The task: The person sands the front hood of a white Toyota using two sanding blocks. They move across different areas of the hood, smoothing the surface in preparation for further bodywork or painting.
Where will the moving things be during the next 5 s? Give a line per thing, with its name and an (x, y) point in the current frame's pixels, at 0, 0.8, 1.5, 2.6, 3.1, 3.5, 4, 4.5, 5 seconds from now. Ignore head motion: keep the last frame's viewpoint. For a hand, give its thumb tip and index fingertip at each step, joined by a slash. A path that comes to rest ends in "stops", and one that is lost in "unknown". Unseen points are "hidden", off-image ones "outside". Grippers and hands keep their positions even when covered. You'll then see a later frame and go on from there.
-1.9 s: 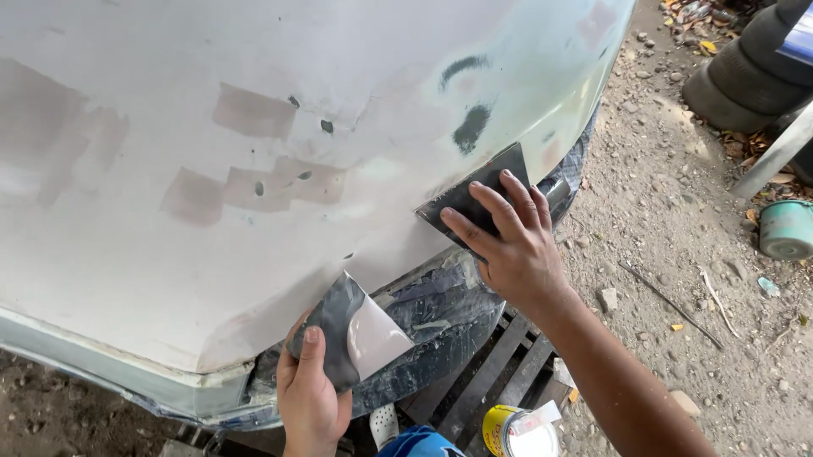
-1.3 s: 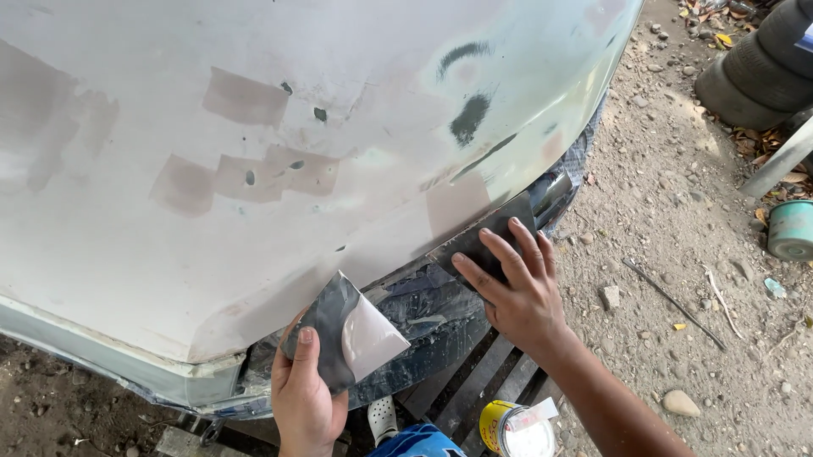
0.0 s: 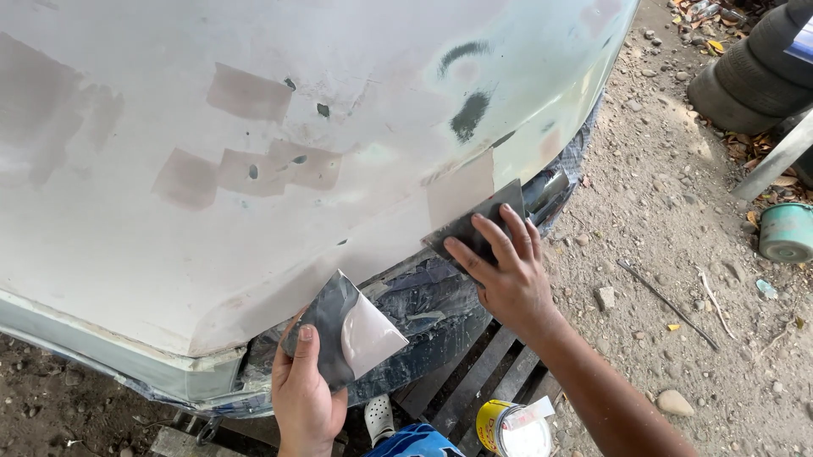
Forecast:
metal putty spreader with a blob of pink filler: (344, 330) (396, 328) (380, 332) (393, 316) (393, 310) (326, 301) (355, 291) (381, 285) (376, 285)
dark metal putty spreader: (480, 232) (516, 242) (508, 186) (477, 318) (458, 339) (541, 238) (461, 66) (479, 114) (517, 149)
left hand: (301, 329)/(312, 309) (356, 319)/(366, 305) (341, 323)/(350, 307) (349, 311)/(361, 287) (353, 319)/(356, 288) (278, 308)/(286, 280) (315, 280)/(332, 258) (342, 271)/(364, 253) (337, 274)/(354, 255)
right hand: (476, 268)/(448, 243) (507, 270)/(500, 249) (511, 230)/(486, 193) (489, 354)/(459, 325) (466, 390)/(434, 363) (538, 263)/(519, 232) (504, 74)/(455, 56) (502, 141)/(450, 117) (524, 192)/(479, 165)

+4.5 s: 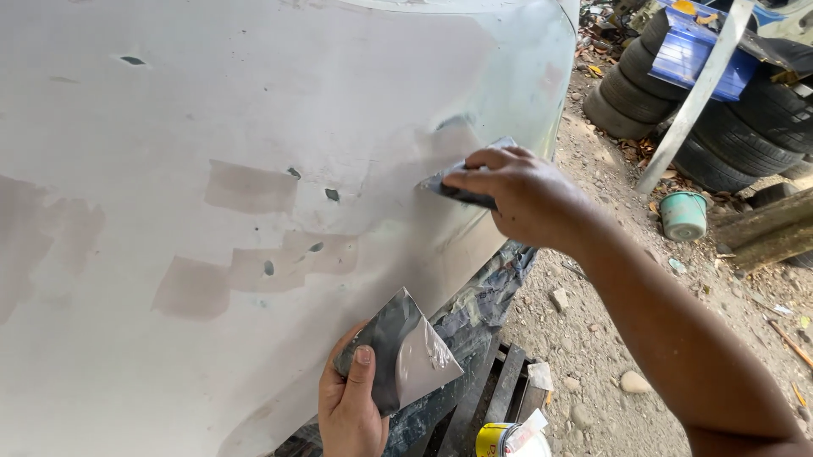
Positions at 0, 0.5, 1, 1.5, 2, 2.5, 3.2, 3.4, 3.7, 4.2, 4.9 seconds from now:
metal putty spreader with a blob of pink filler: (400, 352) (395, 353) (375, 360) (313, 383) (267, 409) (248, 424) (257, 415) (263, 408) (269, 391) (283, 371) (244, 393)
dark metal putty spreader: (467, 176) (521, 211) (512, 279) (438, 241) (281, 192) (318, 191) (306, 193) (339, 207) (402, 217) (366, 355) (309, 186)
left hand: (361, 347)/(375, 321) (356, 351)/(365, 325) (332, 364)/(343, 334) (265, 400)/(276, 365) (216, 432)/(230, 394) (191, 449)/(212, 407) (201, 441)/(219, 402) (207, 432)/(221, 394) (214, 414)/(229, 375) (240, 393)/(249, 352) (192, 427)/(200, 386)
right hand: (492, 199)/(442, 182) (531, 246)/(492, 229) (519, 310)/(499, 279) (452, 262)/(415, 245) (325, 186)/(263, 193) (367, 197)/(295, 209) (349, 199)/(285, 217) (382, 219)/(312, 230) (441, 231)/(360, 245) (396, 384)/(339, 389) (348, 182)/(279, 189)

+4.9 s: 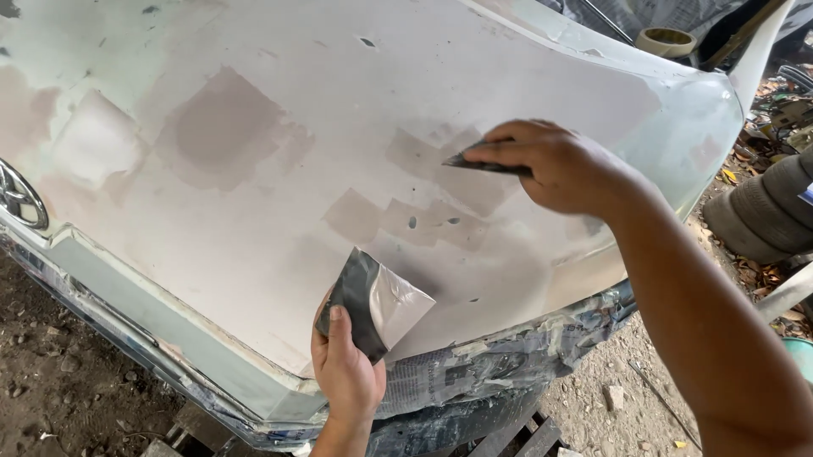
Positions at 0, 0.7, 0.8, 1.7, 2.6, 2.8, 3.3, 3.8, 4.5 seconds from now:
metal putty spreader with a blob of pink filler: (373, 303) (369, 304) (369, 303) (374, 304) (370, 302) (368, 303) (365, 310) (440, 386) outside
dark metal putty spreader: (488, 160) (483, 174) (493, 182) (416, 145) (470, 179) (488, 196) (529, 230) (506, 443) outside
left hand: (334, 310)/(345, 285) (328, 309)/(341, 287) (330, 310)/(341, 287) (333, 310)/(347, 287) (331, 310)/(343, 291) (330, 312)/(341, 290) (327, 316)/(338, 296) (415, 373)/(429, 344) outside
right hand: (520, 167)/(466, 155) (519, 188)/(456, 185) (532, 197)/(464, 194) (461, 145)/(402, 144) (504, 194)/(441, 191) (526, 212)/(454, 209) (567, 251)/(489, 249) outside/(509, 443) outside

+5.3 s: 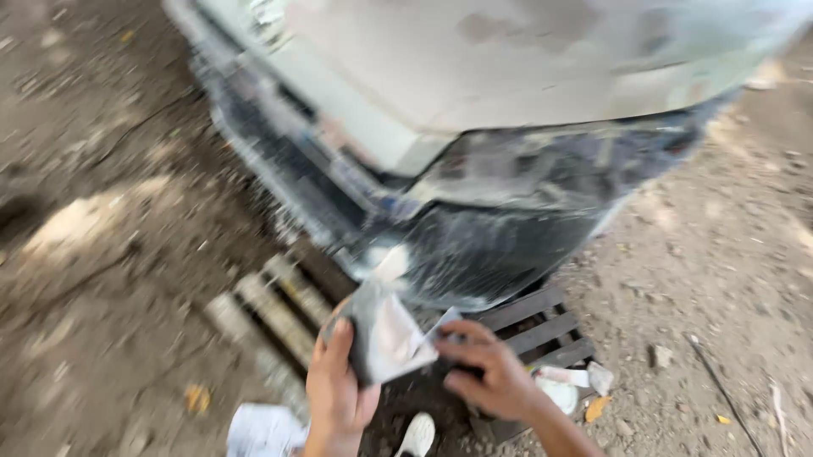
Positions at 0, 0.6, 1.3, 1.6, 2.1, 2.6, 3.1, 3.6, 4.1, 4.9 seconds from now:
metal putty spreader with a blob of pink filler: (385, 335) (148, 342) (26, 168) (39, 81) (120, 1) outside outside outside outside outside
dark metal putty spreader: (453, 343) (267, 326) (186, 194) (149, 116) (124, 4) outside outside outside outside outside
left hand: (342, 322)/(357, 300) (97, 352)/(115, 333) outside/(20, 151) outside/(35, 80) outside outside outside outside outside outside
right hand: (450, 380)/(440, 344) (260, 351)/(259, 318) (185, 199)/(207, 182) (137, 120)/(157, 108) (114, 33)/outside outside outside outside outside outside

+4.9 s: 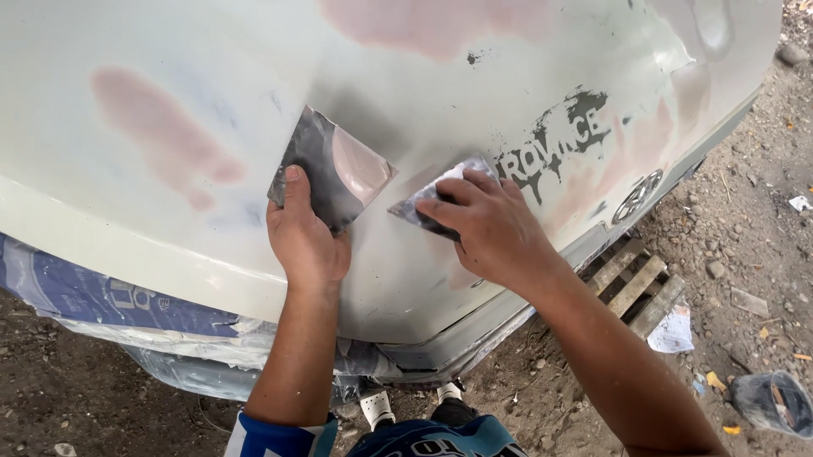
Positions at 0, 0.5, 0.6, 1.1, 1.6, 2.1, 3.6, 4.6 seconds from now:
metal putty spreader with a blob of pink filler: (330, 169) (335, 171) (340, 172) (410, 213) (323, 177) (323, 179) stops
dark metal putty spreader: (442, 199) (484, 276) (492, 288) (472, 265) (456, 175) (480, 222) (524, 219) (475, 190)
left hand: (291, 169)/(303, 152) (295, 170)/(302, 156) (302, 173)/(311, 157) (363, 212)/(378, 194) (279, 188)/(288, 169) (279, 190)/(292, 170) (286, 197)/(289, 182) (283, 194)/(295, 178)
right hand: (452, 231)/(422, 203) (490, 312)/(460, 281) (501, 328)/(470, 298) (479, 309)/(450, 279) (468, 205)/(440, 176) (493, 258)/(461, 226) (532, 259)/(505, 225) (488, 220)/(458, 194)

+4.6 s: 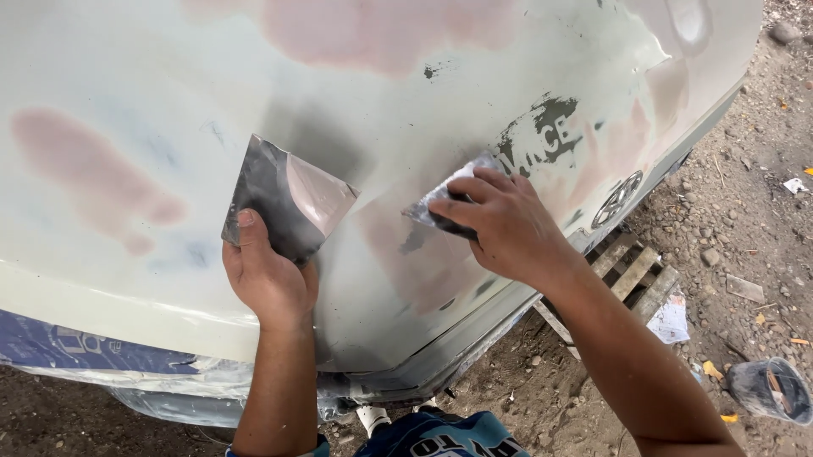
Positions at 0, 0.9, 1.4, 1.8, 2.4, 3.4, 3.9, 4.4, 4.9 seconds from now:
metal putty spreader with a blob of pink filler: (290, 198) (473, 275) (461, 245) (299, 209) (312, 212) (312, 205) (317, 208) (409, 237) (380, 211)
dark metal putty spreader: (453, 199) (557, 311) (520, 287) (501, 176) (517, 193) (469, 163) (504, 232) (534, 274) (535, 221)
left hand: (243, 211)/(258, 191) (432, 257)/(443, 245) (431, 244)/(431, 223) (265, 217)/(270, 198) (273, 219)/(277, 199) (276, 217)/(278, 190) (283, 216)/(290, 193) (370, 239)/(379, 215) (330, 227)/(349, 194)
right hand: (468, 230)/(435, 204) (541, 343)/(539, 293) (515, 335)/(502, 305) (513, 191)/(495, 160) (520, 220)/(502, 197) (484, 190)/(460, 163) (516, 272)/(487, 232) (543, 318)/(519, 274) (534, 261)/(521, 226)

